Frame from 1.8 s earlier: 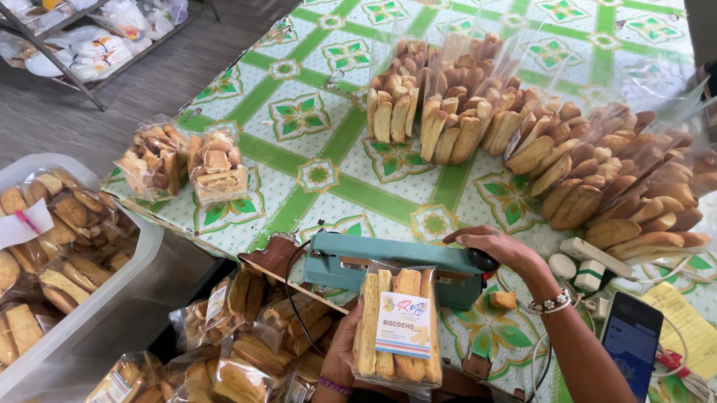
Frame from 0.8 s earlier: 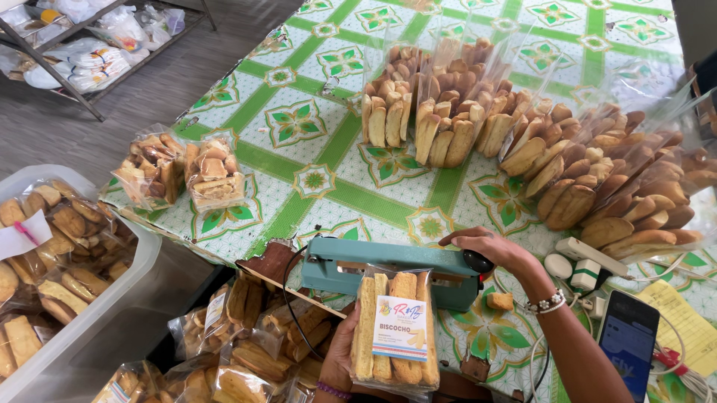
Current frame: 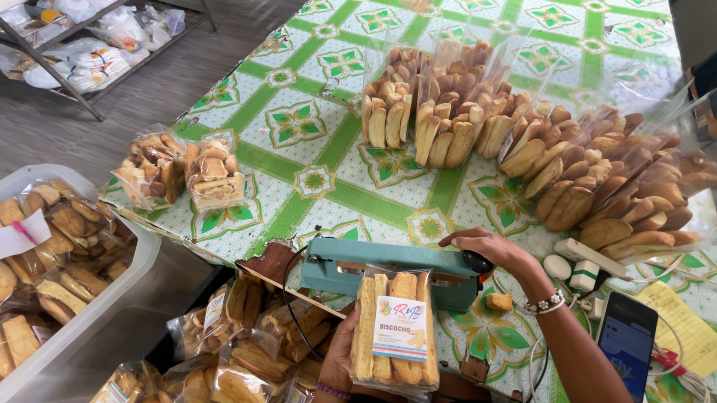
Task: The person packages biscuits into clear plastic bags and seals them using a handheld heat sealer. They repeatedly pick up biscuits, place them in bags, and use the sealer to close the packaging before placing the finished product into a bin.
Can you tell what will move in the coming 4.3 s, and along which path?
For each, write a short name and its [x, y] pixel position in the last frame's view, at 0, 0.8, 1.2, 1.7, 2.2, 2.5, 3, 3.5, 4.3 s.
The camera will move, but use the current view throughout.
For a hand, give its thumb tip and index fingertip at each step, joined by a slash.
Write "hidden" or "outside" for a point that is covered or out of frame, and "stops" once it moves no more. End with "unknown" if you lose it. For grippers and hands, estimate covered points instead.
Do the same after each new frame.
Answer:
clear bag of biscuits: [394, 329] [401, 353] [411, 402] [435, 345] [434, 349] [426, 335] [247, 377] [261, 374] hidden
left hand: [359, 305]/[382, 300] [363, 340]/[382, 310] outside/[411, 320] [433, 343]/[436, 332] [416, 358]/[386, 350] [424, 400]/[373, 324] [261, 385]/[195, 389] [257, 386]/[239, 367] [308, 217]/[303, 204]
right hand: [456, 241]/[443, 246] [455, 219]/[454, 200] [424, 356]/[423, 341] [457, 350]/[453, 339] [452, 359]/[495, 339] [460, 391]/[468, 328] [280, 391]/[282, 335] [296, 312]/[301, 301] [585, 255]/[579, 255]

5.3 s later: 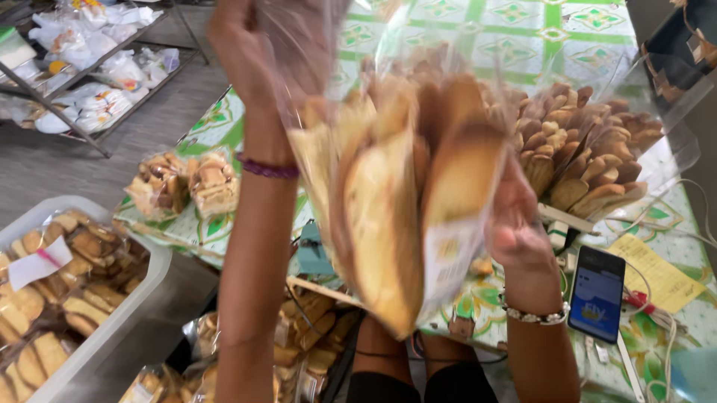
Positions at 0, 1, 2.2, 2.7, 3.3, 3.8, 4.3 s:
clear bag of biscuits: [398, 196] [432, 290] [428, 293] [428, 290] [431, 290] [433, 284] [437, 289]
left hand: outside/[278, 12] [408, 309]/[402, 243] [398, 254]/[390, 243] [414, 296]/[408, 290] [407, 297]/[401, 292] [435, 341]/[372, 266] [420, 331]/[399, 262]
right hand: [492, 229]/[481, 149] [481, 301]/[461, 244] [464, 246]/[468, 238] [443, 295]/[447, 286] [461, 294]/[461, 289] [459, 289]/[435, 276] [444, 291]/[422, 281]

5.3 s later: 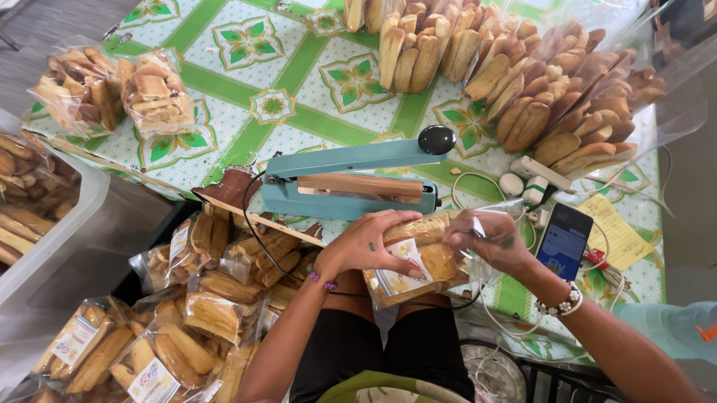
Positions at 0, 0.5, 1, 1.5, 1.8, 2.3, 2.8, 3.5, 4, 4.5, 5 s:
clear bag of biscuits: [420, 257] [443, 244] [446, 252] [435, 262] [439, 255] [429, 246] [446, 242] [428, 250] [437, 239] [433, 241] [430, 249]
left hand: [415, 279]/[420, 217] [423, 287]/[412, 219] [416, 276]/[389, 217] [427, 221]/[431, 212] [409, 208]/[409, 205] [404, 226]/[396, 197] [404, 236]/[392, 197] [407, 208]/[407, 198] [429, 256]/[422, 243] [426, 250]/[424, 232] [414, 242]/[414, 235]
right hand: [452, 243]/[447, 240] [600, 381]/[595, 376] [536, 298]/[529, 286] [485, 236]/[488, 227] [490, 214]/[493, 212] [484, 245]/[486, 223] [538, 257]/[540, 237] [481, 209]/[489, 205] [461, 258]/[465, 245] [462, 251]/[460, 238] [457, 249]/[460, 241]

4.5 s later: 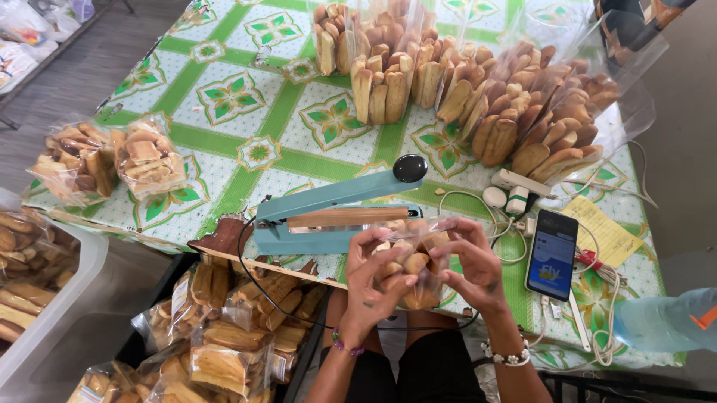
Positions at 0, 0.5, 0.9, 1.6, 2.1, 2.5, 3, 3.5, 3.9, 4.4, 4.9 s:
clear bag of biscuits: [412, 264] [410, 272] [404, 272] [409, 272] [405, 272] [400, 278] [403, 282] [426, 343] [388, 282] [356, 272] [362, 274]
left hand: [407, 274]/[402, 257] [395, 267]/[393, 260] [383, 268]/[379, 263] [392, 261]/[370, 220] [403, 278]/[391, 256] [389, 266]/[370, 226] [384, 267]/[382, 219] [367, 312]/[410, 284] [348, 267]/[376, 263] [322, 258]/[343, 250] [324, 259]/[347, 251]
right hand: [441, 270]/[438, 257] [436, 268]/[438, 260] [437, 262]/[439, 256] [441, 263]/[430, 241] [428, 257]/[421, 249] [417, 272]/[415, 258] [417, 272]/[420, 260] [440, 281]/[436, 274] [378, 224]/[375, 219] [344, 202]/[344, 196] [349, 212]/[343, 202]

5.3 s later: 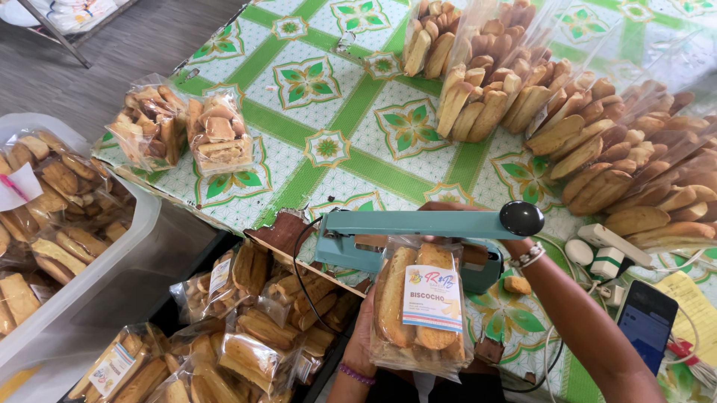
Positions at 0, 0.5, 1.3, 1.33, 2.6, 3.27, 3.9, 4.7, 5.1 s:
clear bag of biscuits: [419, 305] [419, 305] [421, 310] [421, 310] [418, 306] [417, 307] [415, 307] [419, 329] [462, 396]
left hand: [381, 276]/[404, 272] [382, 273]/[409, 267] [384, 276]/[405, 274] [384, 276]/[405, 273] [383, 273]/[412, 267] [383, 274]/[409, 268] [381, 273]/[405, 268] [384, 294]/[406, 288] [415, 366]/[450, 309]
right hand: [432, 226]/[418, 211] [477, 204]/[457, 196] [483, 227]/[452, 212] [484, 228]/[452, 212] [487, 229]/[465, 232] [486, 229]/[467, 234] [484, 229]/[468, 236] [487, 191]/[480, 177] [491, 341]/[490, 319]

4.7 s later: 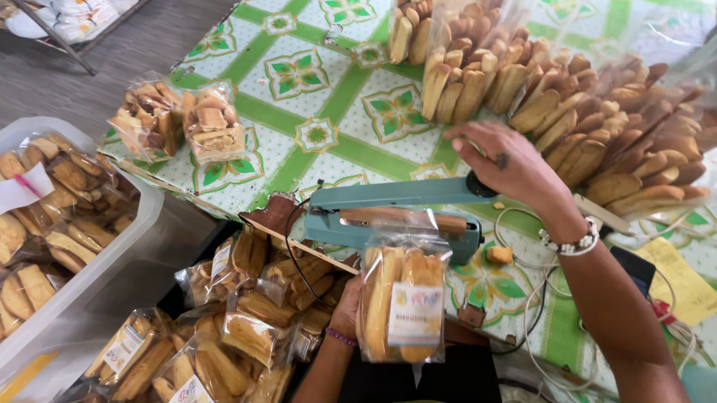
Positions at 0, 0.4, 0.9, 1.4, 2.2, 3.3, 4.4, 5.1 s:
clear bag of biscuits: [404, 300] [432, 346] [483, 303] [474, 294] [238, 322] [241, 273] [261, 270] [261, 270]
clear bag of biscuits: [457, 85] [457, 85] [457, 85] [457, 85] [457, 85] [457, 85] [440, 117] [439, 261]
left hand: [371, 269]/[394, 264] [391, 324]/[428, 275] [475, 294]/[478, 286] [454, 305]/[426, 292] [244, 311]/[238, 317] [258, 266]/[255, 250] [490, 182]/[353, 76] [387, 283]/[397, 219]
right hand: [459, 161]/[454, 150] [455, 292]/[453, 272] [491, 293]/[487, 286] [494, 300]/[535, 297] [359, 312]/[362, 314] [333, 340]/[319, 331] outside [509, 330]/[488, 228]

